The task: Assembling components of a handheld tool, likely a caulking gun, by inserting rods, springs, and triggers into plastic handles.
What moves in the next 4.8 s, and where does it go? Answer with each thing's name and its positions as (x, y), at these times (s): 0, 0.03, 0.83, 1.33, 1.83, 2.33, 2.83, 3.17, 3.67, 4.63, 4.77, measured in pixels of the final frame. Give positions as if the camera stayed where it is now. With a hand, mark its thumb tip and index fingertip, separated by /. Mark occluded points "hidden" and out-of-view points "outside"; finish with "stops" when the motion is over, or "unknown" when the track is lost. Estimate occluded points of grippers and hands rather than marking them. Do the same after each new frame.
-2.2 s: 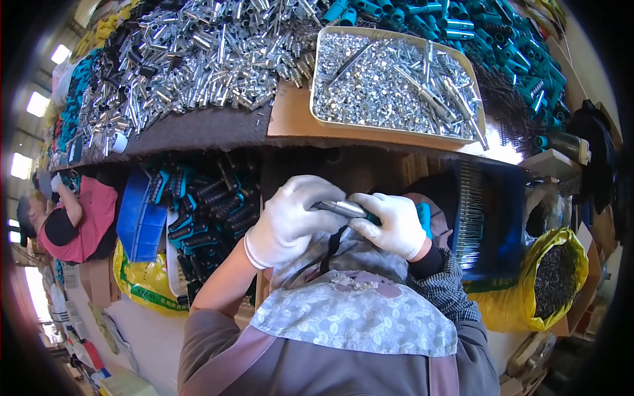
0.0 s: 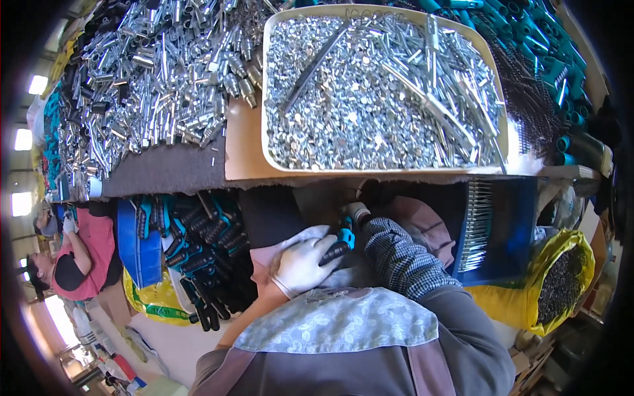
teal and black pistol-grip tool: (343, 241) (340, 241) (341, 227) (341, 212) (239, 252) (158, 305) (211, 326) hidden hidden hidden hidden
long steel barrel: (434, 106) (434, 106) (434, 106) (434, 106) (434, 106) (434, 106) (434, 106) (434, 106) (429, 106) (421, 110) (354, 187)
short steel sleeve: hidden hidden hidden hidden hidden hidden hidden hidden (126, 101) (233, 145) (288, 205)
left hand: (337, 261)/(335, 237) (336, 261)/(333, 238) (347, 235)/(339, 226) (353, 229)/(344, 220) (237, 278)/(226, 248) (163, 312)/(153, 308) (213, 308)/(211, 307) (231, 264)/(229, 267) (132, 102)/(134, 100) (187, 121)/(195, 108) (289, 214)/(297, 169)
right hand: (339, 213)/(342, 212) (337, 214)/(340, 213) (334, 193)/(330, 194) (339, 193)/(335, 188) (388, 178)/(374, 177) (362, 190)/(355, 192) (352, 202)/(345, 201) (344, 234)/(332, 231) (430, 112)/(436, 102) (451, 99)/(445, 66) (372, 191)/(377, 155)

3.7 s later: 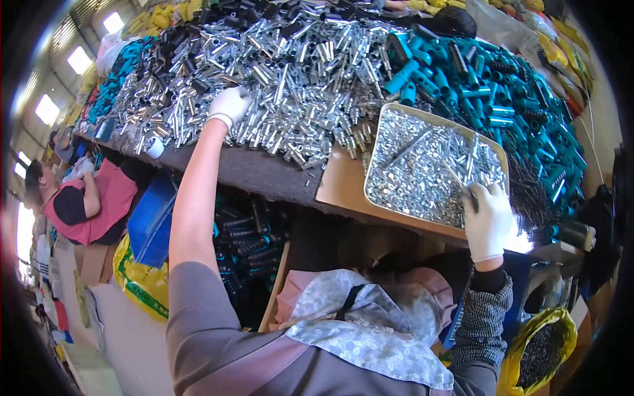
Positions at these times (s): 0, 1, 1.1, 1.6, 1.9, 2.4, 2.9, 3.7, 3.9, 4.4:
long steel barrel: (468, 193) (467, 189) (425, 220) (378, 292) (358, 274) (381, 255) (397, 278) (383, 296) (379, 295) (388, 286)
short steel sleeve: (244, 95) (350, 174) (382, 221) (368, 228) (360, 232) (346, 239) (365, 272) (365, 298) (362, 297) (369, 289)
black coil spring: hidden hidden hidden hidden hidden (411, 267) (426, 284) (417, 283) (415, 283) (410, 282)
left hand: (251, 100)/(249, 100) (335, 142)/(332, 136) (392, 221)/(388, 205) (382, 306)/(386, 285) (375, 292)/(369, 270) (341, 240)/(337, 206) (368, 285)/(377, 263) (377, 304)/(385, 290) (375, 303)/(383, 289) (383, 297)/(388, 279)
right hand: (467, 197)/(472, 191) (483, 185)/(484, 167) (437, 222)/(444, 204) (450, 135)/(449, 128) (451, 119)/(452, 115) (423, 276)/(420, 260) (411, 293)/(413, 268) (472, 294)/(472, 291) (467, 298)/(468, 293) (483, 287)/(487, 280)

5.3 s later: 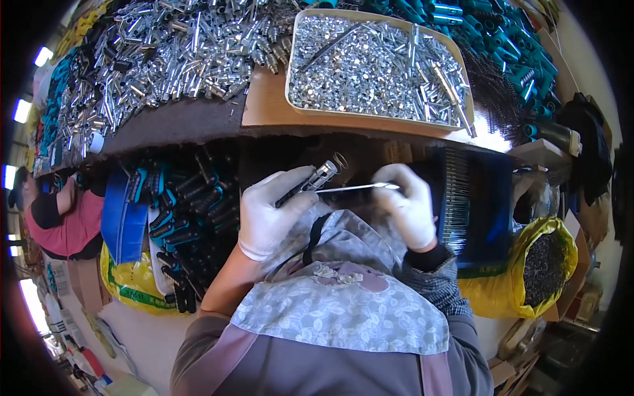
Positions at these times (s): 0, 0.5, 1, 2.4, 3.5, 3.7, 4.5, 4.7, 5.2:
long steel barrel: (313, 181) (331, 207) (334, 210) (326, 204) (342, 194) (345, 191) (324, 227) hidden hidden
short steel sleeve: (287, 198) (301, 218) (305, 219) (300, 215) (318, 204) (319, 200) hidden hidden hidden
black coil spring: (338, 162) (364, 196) (364, 200) (355, 193) (368, 186) (370, 182) hidden hidden hidden
thin metal rod: (357, 187) (388, 192) (385, 198) hidden hidden hidden hidden hidden hidden
teal plastic housing: hidden hidden hidden hidden (472, 29) (490, 35) (363, 222) (353, 227) (344, 230)
left hand: (310, 198)/(306, 171) (327, 221)/(330, 196) (331, 223)/(333, 198) (320, 217)/(319, 197) (337, 208)/(336, 188) (339, 207)/(337, 186) (337, 242)/(343, 207) (333, 248)/(344, 211) (350, 250)/(357, 215)
right hand: (378, 191)/(376, 184) (394, 199)/(393, 186) (378, 209)/(376, 195) (477, 101)/(468, 91) (464, 35)/(465, 33) (491, 41)/(496, 41) (373, 231)/(364, 212) (363, 230)/(351, 207) (353, 231)/(342, 205)

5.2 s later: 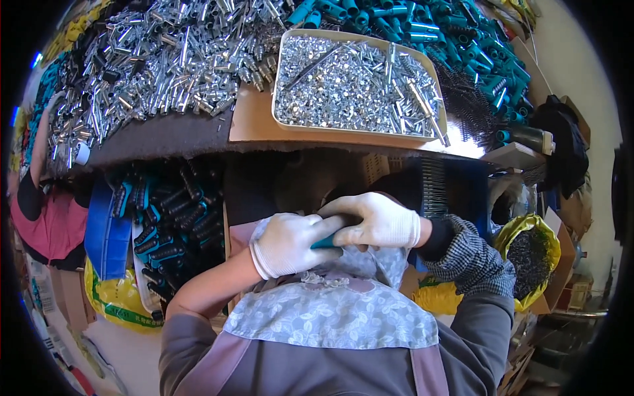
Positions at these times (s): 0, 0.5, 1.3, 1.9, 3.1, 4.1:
teal plastic housing: (329, 238) (345, 224) (343, 224) (328, 228) (323, 225) (332, 230)
left hand: (336, 257)/(340, 223) (337, 245)/(340, 213) (328, 243)/(329, 216) (320, 240)/(320, 217) (323, 241)/(322, 213) (323, 248)/(328, 221)
right hand: (338, 238)/(326, 214) (393, 108)/(400, 107) (388, 128)/(389, 123) (346, 218)/(345, 214) (343, 226)/(342, 221) (332, 244)/(335, 230)

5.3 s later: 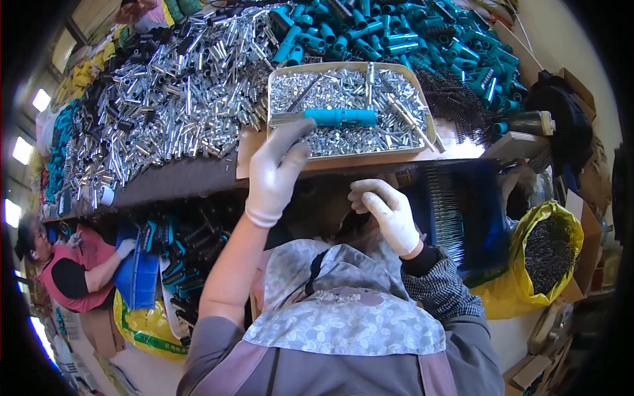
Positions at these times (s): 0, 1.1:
left hand: (298, 146)/(307, 123) (323, 249)/(335, 238)
right hand: (362, 196)/(351, 186) (422, 12)/(407, 20)

